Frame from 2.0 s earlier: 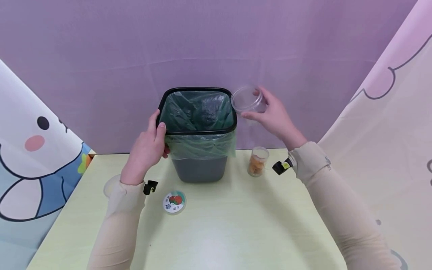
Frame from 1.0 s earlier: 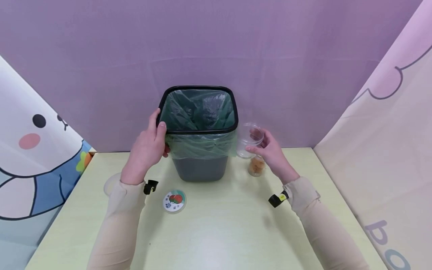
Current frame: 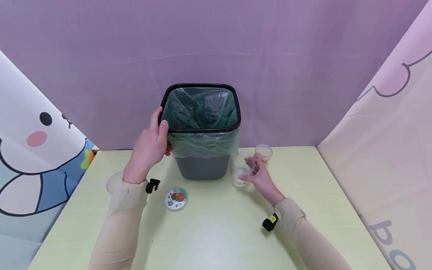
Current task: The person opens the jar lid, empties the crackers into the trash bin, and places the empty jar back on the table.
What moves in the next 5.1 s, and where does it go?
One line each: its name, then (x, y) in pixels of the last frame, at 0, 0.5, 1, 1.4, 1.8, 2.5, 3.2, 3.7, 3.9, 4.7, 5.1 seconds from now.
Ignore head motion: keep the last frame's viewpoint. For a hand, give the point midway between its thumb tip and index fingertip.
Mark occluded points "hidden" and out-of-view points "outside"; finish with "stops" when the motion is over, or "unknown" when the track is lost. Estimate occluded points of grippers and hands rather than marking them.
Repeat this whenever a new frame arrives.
small clear cracker jar: (262, 158) (262, 158) (262, 158) (262, 158) (262, 158) (261, 160) (265, 164) (266, 172) (265, 176) (243, 202) (233, 205)
clear round jar lid: (263, 151) (263, 151) (263, 151) (263, 151) (263, 151) (263, 151) (268, 155) (270, 164) (269, 168) (244, 193) (234, 197)
left hand: (163, 113) (163, 113) (163, 113) (163, 113) (163, 113) (163, 113) (163, 113) (163, 114) (163, 115) (160, 134) (176, 162)
right hand: (243, 166) (242, 173) (244, 174) (256, 177) (269, 170) (263, 158) (264, 160) (266, 168) (264, 174) (241, 199) (231, 202)

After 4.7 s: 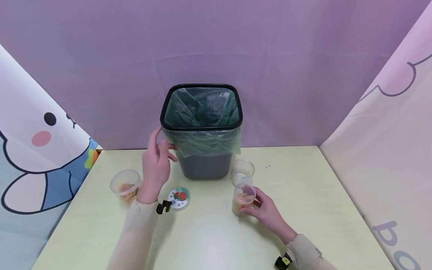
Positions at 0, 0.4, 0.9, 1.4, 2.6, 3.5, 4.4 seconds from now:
small clear cracker jar: (243, 200) (234, 203) (229, 204) (226, 207) stops
clear round jar lid: (245, 193) (235, 196) (231, 197) (226, 200) stops
left hand: (162, 132) (177, 160) (218, 190) (224, 198) stops
right hand: (242, 199) (232, 202) (227, 204) (224, 208) (222, 207) stops

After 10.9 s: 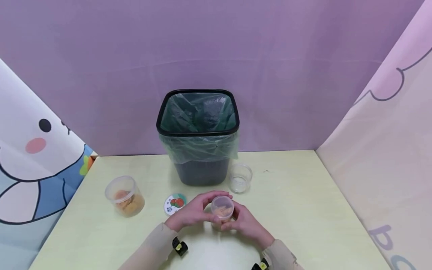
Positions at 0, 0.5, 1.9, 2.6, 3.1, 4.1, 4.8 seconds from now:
clear round jar lid: (222, 206) (222, 206) (205, 196) (201, 199) (204, 202) stops
left hand: (225, 207) (224, 207) (206, 193) (203, 194) (206, 199) (191, 180) (157, 141)

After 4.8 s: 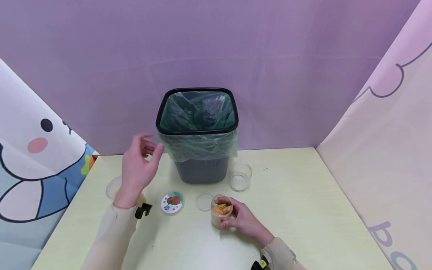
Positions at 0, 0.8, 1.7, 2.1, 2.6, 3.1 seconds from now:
small clear cracker jar: (221, 211) (221, 211) (250, 177) (262, 146) (258, 121) (246, 106)
left hand: (157, 140) (166, 114) stops
right hand: (216, 212) (217, 212) (246, 176) (258, 144) (252, 119) (241, 110)

